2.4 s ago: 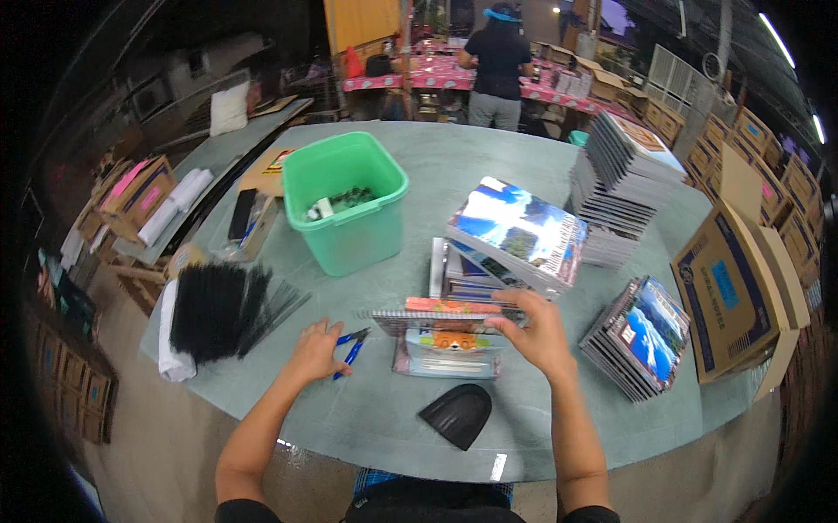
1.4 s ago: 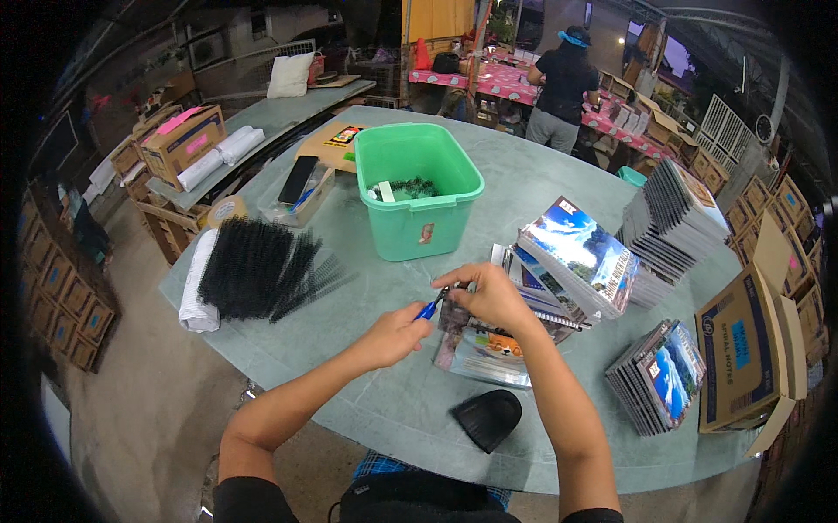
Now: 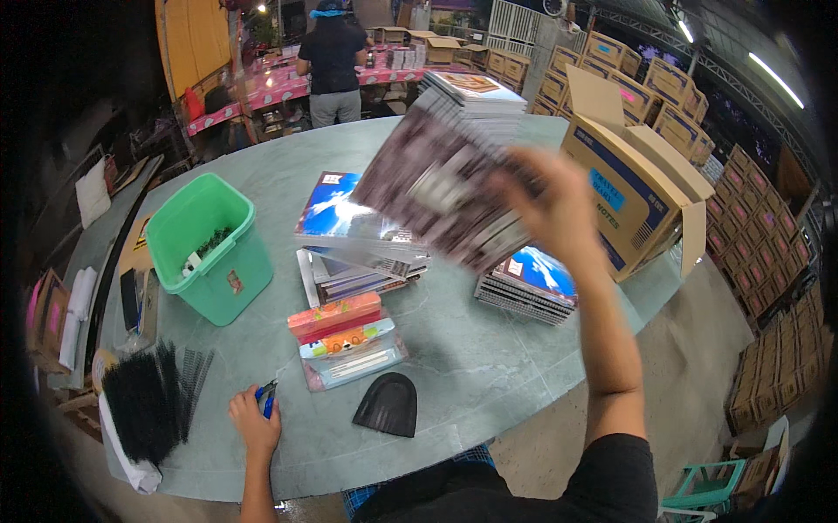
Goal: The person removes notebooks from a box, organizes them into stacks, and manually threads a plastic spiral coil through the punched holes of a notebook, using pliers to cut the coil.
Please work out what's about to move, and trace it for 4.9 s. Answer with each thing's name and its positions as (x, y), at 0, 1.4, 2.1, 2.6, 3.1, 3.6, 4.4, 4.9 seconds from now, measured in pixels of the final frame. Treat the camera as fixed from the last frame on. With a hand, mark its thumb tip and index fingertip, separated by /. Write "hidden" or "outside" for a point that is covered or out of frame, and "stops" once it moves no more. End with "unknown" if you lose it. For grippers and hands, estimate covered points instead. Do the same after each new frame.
blue-handled cutting pliers: (267, 397) (267, 398) (266, 398) (268, 397) (268, 396) (268, 387) (275, 378) (274, 380)
waterfall-cover notebook: (448, 191) (544, 251) (551, 240) (544, 256) stops
bundle of unbound punched notebooks: (356, 216) (356, 216) (356, 216) (356, 216) (356, 216) (356, 216) (383, 206) (384, 199)
left hand: (273, 403)/(254, 386) (271, 407)/(252, 390) (271, 406)/(252, 390) (271, 406)/(252, 390) (272, 406)/(252, 390) (285, 397)/(256, 385) (297, 389)/(276, 378) (292, 387)/(273, 378)
right hand: (493, 185)/(501, 166) (527, 303)/(529, 251) (539, 293)/(564, 255) (552, 311)/(552, 280) (524, 327)/(522, 324) (513, 326)/(510, 329) (327, 251)/(310, 224) (333, 244)/(324, 211)

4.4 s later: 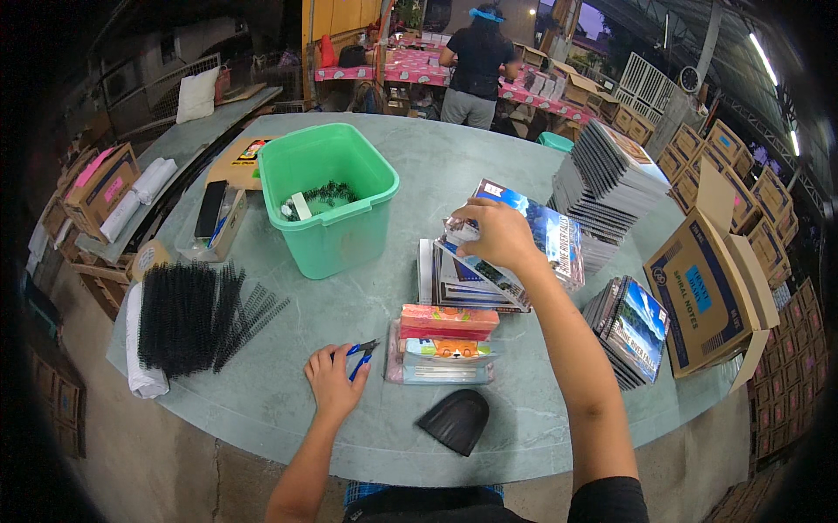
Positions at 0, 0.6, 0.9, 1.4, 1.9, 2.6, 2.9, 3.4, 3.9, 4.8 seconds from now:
blue-handled cutting pliers: (361, 354) (362, 357) (366, 372) stops
bundle of unbound punched notebooks: (528, 233) (533, 227) (551, 201) (449, 285) (441, 306) (438, 321) (440, 320) (434, 322) (450, 323) (455, 302)
left hand: (365, 368)/(348, 349) (362, 364)/(345, 348) (368, 329)/(348, 299) (401, 298)/(381, 261) (402, 325)/(392, 299) (370, 292)/(373, 276) (369, 296)/(384, 300) (350, 312)/(368, 299) (309, 318)/(308, 317) (248, 306)/(247, 295)
right hand: (464, 253)/(457, 221) (476, 251)/(478, 215) (515, 204)/(522, 185) (517, 292)/(541, 257) (500, 323)/(507, 305) (483, 352)/(494, 322) (499, 321)/(504, 304) (509, 312)/(498, 311) (524, 289)/(511, 294) (425, 363)/(412, 348)

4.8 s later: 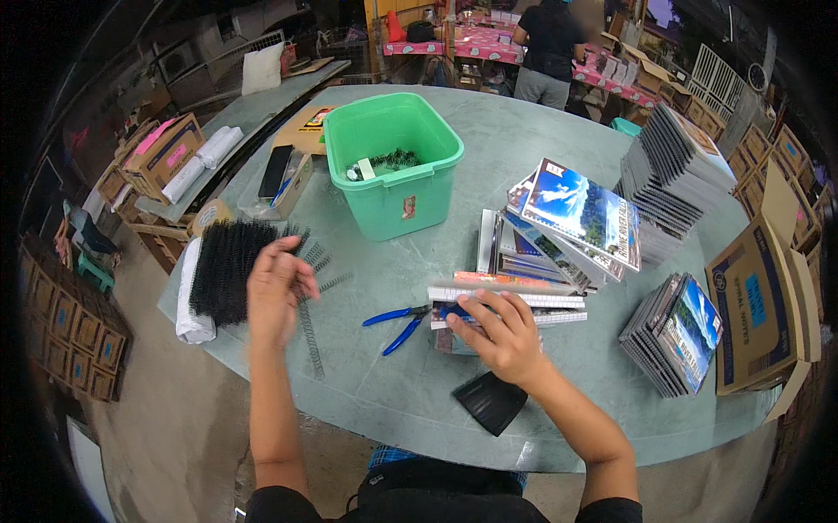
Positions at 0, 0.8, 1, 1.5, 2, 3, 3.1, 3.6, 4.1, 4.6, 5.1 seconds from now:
black rubber pad: (491, 401) (491, 401) (491, 401) (502, 405) (408, 288) (474, 331) (471, 338) (496, 344) (518, 338) (544, 344) (502, 404)
waterfall-cover notebook: (511, 320) (513, 298) (509, 293) (510, 296) (491, 299) (500, 296) (502, 301) (506, 300) (506, 293) (484, 296) (494, 312)
black plastic spiral coil: (306, 327) (394, 298) (382, 290) (392, 284) (374, 281) (400, 274) (404, 279) (451, 278) (476, 277) (486, 280) (477, 301)
left hand: (299, 259)/(299, 249) (410, 293)/(404, 283) (398, 296)/(397, 283) (503, 391)/(506, 368) (405, 306)/(408, 282) (451, 313)/(462, 290) (457, 325)/(471, 305) (483, 323)/(502, 305) (504, 326)/(520, 304) (532, 331)/(544, 308) (521, 324)/(529, 305)
right hand: (471, 332)/(459, 315) (439, 303)/(436, 292) (427, 297)/(433, 283) (443, 293)/(440, 280) (508, 301)/(511, 294) (513, 310)/(512, 301) (515, 311)/(514, 302) (545, 308)/(543, 301) (548, 301)/(545, 292) (563, 302)/(535, 298) (537, 317)/(537, 303)

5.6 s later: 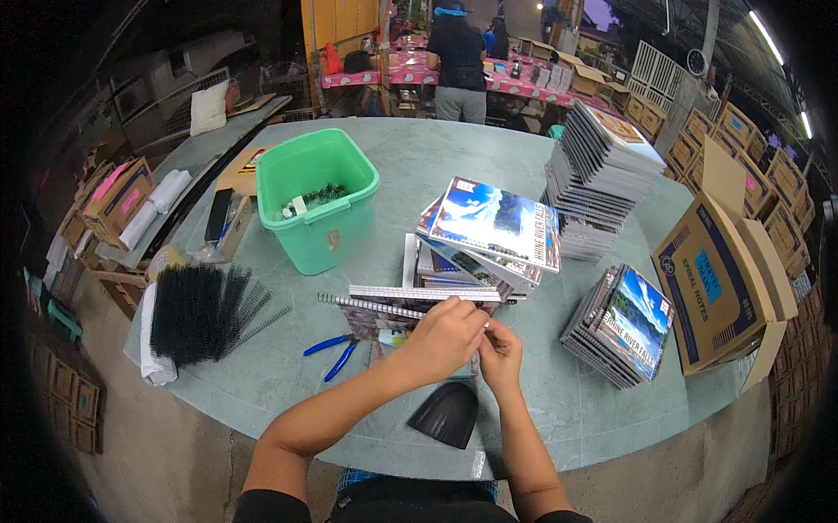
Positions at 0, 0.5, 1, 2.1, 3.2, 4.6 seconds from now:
blue-handled cutting pliers: (335, 352) (337, 352) (307, 327) (307, 331) (249, 190) (328, 340)
waterfall-cover notebook: (399, 323) (406, 319) (423, 315) (428, 317) (422, 329) (632, 320)
black plastic spiral coil: (398, 311) (402, 310) (426, 298) (430, 300) (422, 325) (604, 300)
left hand: (479, 334)/(480, 324) (345, 370)/(346, 339) (330, 350)/(334, 334) (334, 343)/(323, 335) (274, 196)/(261, 191) (327, 352)/(309, 329)
right hand: (474, 334)/(472, 321) (457, 328)/(458, 305) (351, 304)/(342, 285) (349, 309)/(341, 297) (362, 338)/(359, 328) (663, 315)/(672, 306)

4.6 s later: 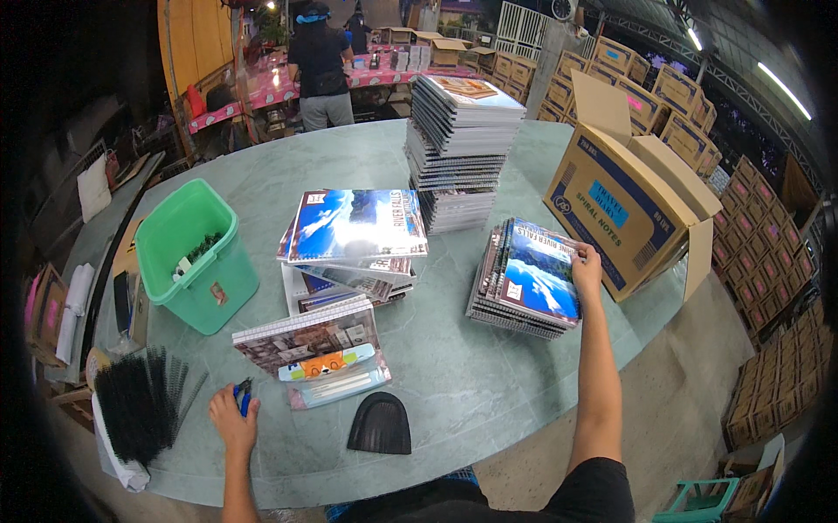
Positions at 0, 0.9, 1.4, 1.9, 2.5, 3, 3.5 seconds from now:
black plastic spiral coil: hidden hidden (182, 401) (194, 417) (197, 407) (214, 385) (211, 379)
left hand: (255, 404)/(231, 387) (187, 395)/(180, 386) (169, 412)/(164, 415) (146, 361)/(143, 352) (239, 363)/(232, 354) (229, 363)/(225, 355) (225, 371)/(218, 364)
right hand: (572, 256)/(578, 244) (277, 346)/(265, 329) (285, 397)/(259, 386) (249, 355)/(257, 352) (252, 356)/(252, 341) (244, 357)/(241, 344) (249, 358)/(241, 342)

